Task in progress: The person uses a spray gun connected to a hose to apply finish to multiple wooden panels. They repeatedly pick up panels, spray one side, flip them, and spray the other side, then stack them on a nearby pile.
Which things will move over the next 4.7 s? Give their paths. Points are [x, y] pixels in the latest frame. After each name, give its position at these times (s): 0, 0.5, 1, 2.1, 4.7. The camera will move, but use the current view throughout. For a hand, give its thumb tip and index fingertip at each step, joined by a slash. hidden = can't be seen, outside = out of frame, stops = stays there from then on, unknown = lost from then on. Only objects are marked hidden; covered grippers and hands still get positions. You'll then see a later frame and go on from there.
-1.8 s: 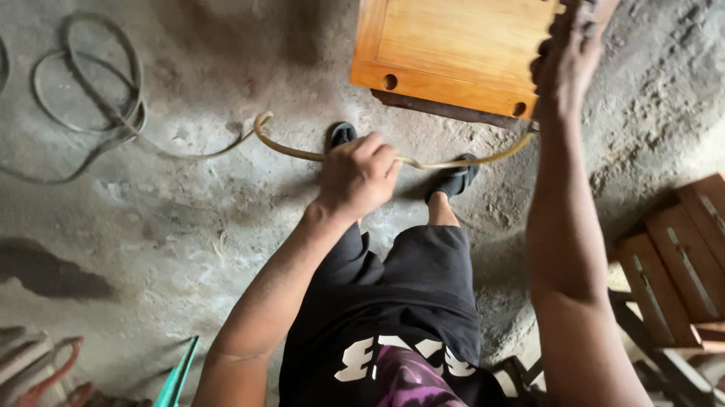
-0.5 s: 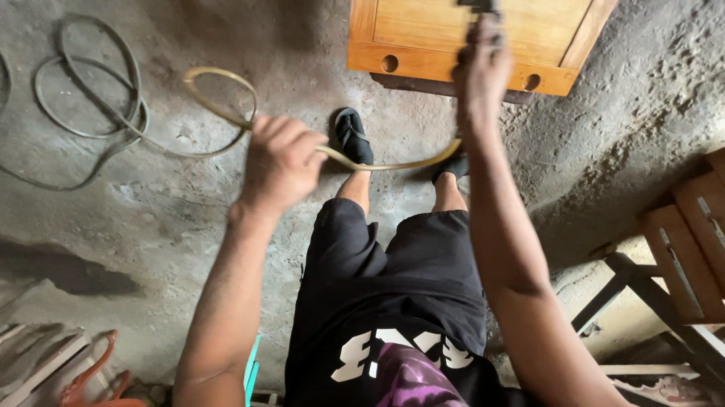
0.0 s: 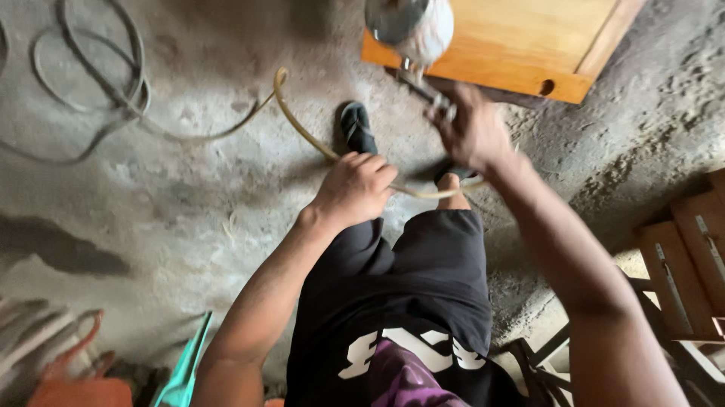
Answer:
metal spray gun with paint cup: [412, 62] [482, 24] [552, 89] [553, 84] hidden
long yellowish air hose: [323, 149] [306, 150] [303, 143] [308, 135] [334, 153]
left hand: [389, 184]/[385, 181] [383, 174]/[379, 173] [374, 184]/[372, 180] [380, 155]/[375, 157] [416, 168]/[413, 160]
right hand: [432, 107]/[443, 90] [476, 26]/[480, 33] [519, 130]/[509, 134] [548, 101]/[535, 99] unknown

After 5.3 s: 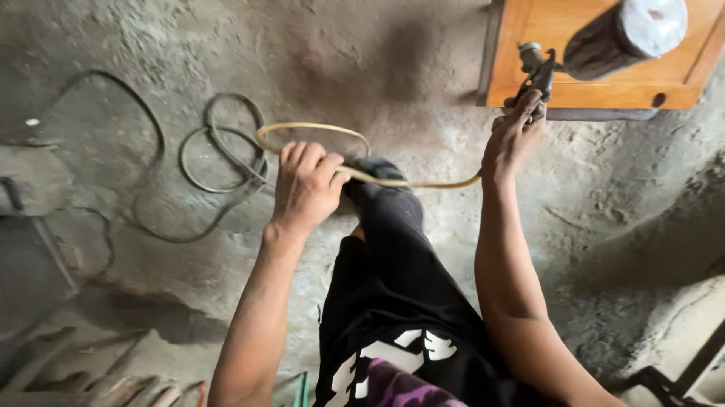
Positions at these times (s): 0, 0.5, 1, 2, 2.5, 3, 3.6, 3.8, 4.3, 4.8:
metal spray gun with paint cup: [572, 62] outside [481, 168] outside outside outside [471, 72] [516, 42] [506, 75] outside
long yellowish air hose: [278, 147] [292, 44] outside outside outside outside outside outside outside outside
left hand: [349, 175]/[341, 165] [284, 51]/[280, 39] outside outside outside outside outside outside outside outside
right hand: [539, 91]/[514, 100] [465, 22]/[474, 23] [459, 143]/[446, 149] outside outside outside [478, 48]/[450, 59] [505, 5]/[473, 21] [500, 26]/[475, 42] outside

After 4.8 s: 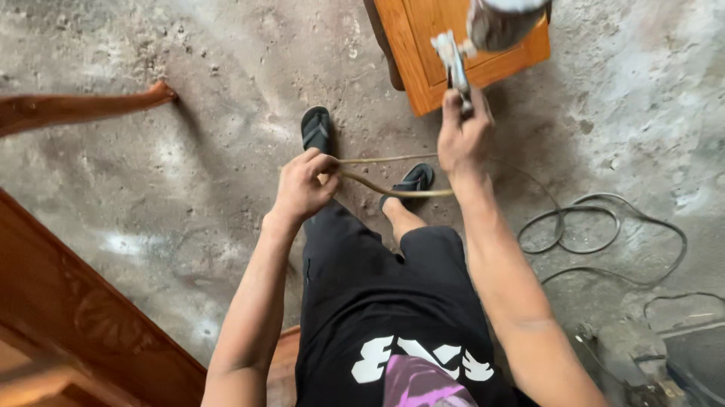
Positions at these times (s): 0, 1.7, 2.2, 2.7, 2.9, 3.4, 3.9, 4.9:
metal spray gun with paint cup: [471, 45] hidden [513, 40] outside outside [434, 62] [610, 252] outside
long yellowish air hose: [349, 175] [323, 125] [320, 131] [315, 128] [318, 143] [323, 178] [351, 203] [549, 175]
left hand: [338, 173]/[336, 166] [287, 79]/[291, 66] [291, 83]/[300, 68] [274, 79]/[279, 65] [279, 96]/[285, 80] [307, 144]/[318, 133] [398, 215]/[412, 203] outside
right hand: [450, 92]/[453, 90] outside [506, 37]/[502, 49] outside outside [433, 101]/[433, 117] [568, 280]/[553, 263] outside

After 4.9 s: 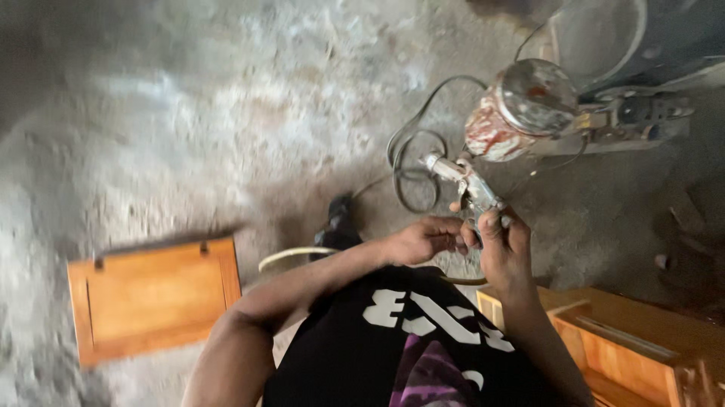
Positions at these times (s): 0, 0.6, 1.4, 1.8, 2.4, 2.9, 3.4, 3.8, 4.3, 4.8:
metal spray gun with paint cup: [480, 147] outside outside outside outside outside hidden hidden hidden hidden
long yellowish air hose: [312, 251] [496, 18] outside outside outside outside [417, 177] stops
left hand: [459, 243]/[473, 245] [526, 95]/[530, 91] outside outside outside outside outside outside [309, 96]/[292, 104] [231, 170]/[241, 168]
right hand: [487, 215]/[464, 209] [572, 46]/[551, 66] outside outside outside outside outside outside [292, 87]/[286, 85] [222, 151]/[216, 153]

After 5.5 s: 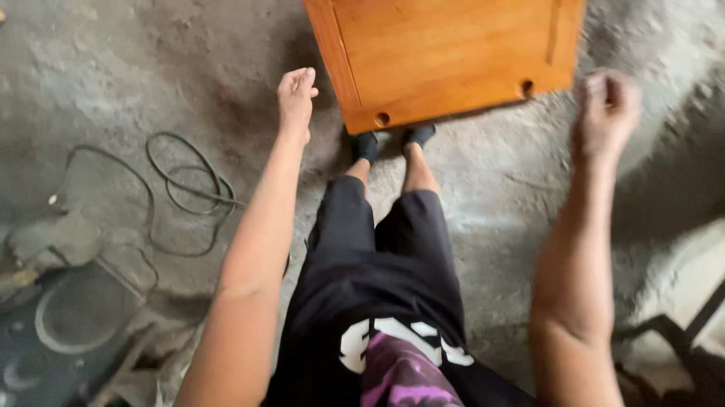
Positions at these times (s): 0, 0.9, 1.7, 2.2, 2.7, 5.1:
plain wooden cabinet door panel with two hinge holes: [447, 45] [445, 39] [220, 91] outside hidden hidden
left hand: [311, 65]/[311, 65] [296, 56]/[307, 58] outside outside unknown
right hand: [596, 62]/[600, 63] outside [551, 22]/[499, 42] unknown

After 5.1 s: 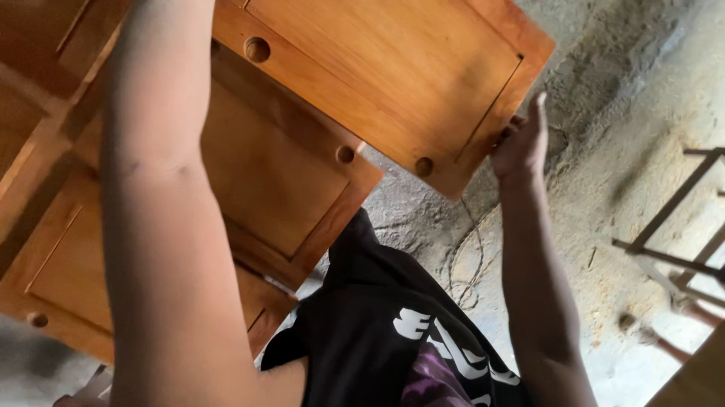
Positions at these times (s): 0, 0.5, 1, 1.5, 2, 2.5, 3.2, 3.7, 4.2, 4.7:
plain wooden cabinet door panel with two hinge holes: [379, 62] [362, 55] [369, 50] [369, 50] [369, 50] [369, 50] hidden hidden hidden hidden
right hand: [545, 101]/[502, 111] [507, 88]/[465, 103] [493, 96]/[483, 92] [364, 295]/[336, 287] [312, 368]/[322, 357] outside outside outside outside [7, 171]/[45, 167]

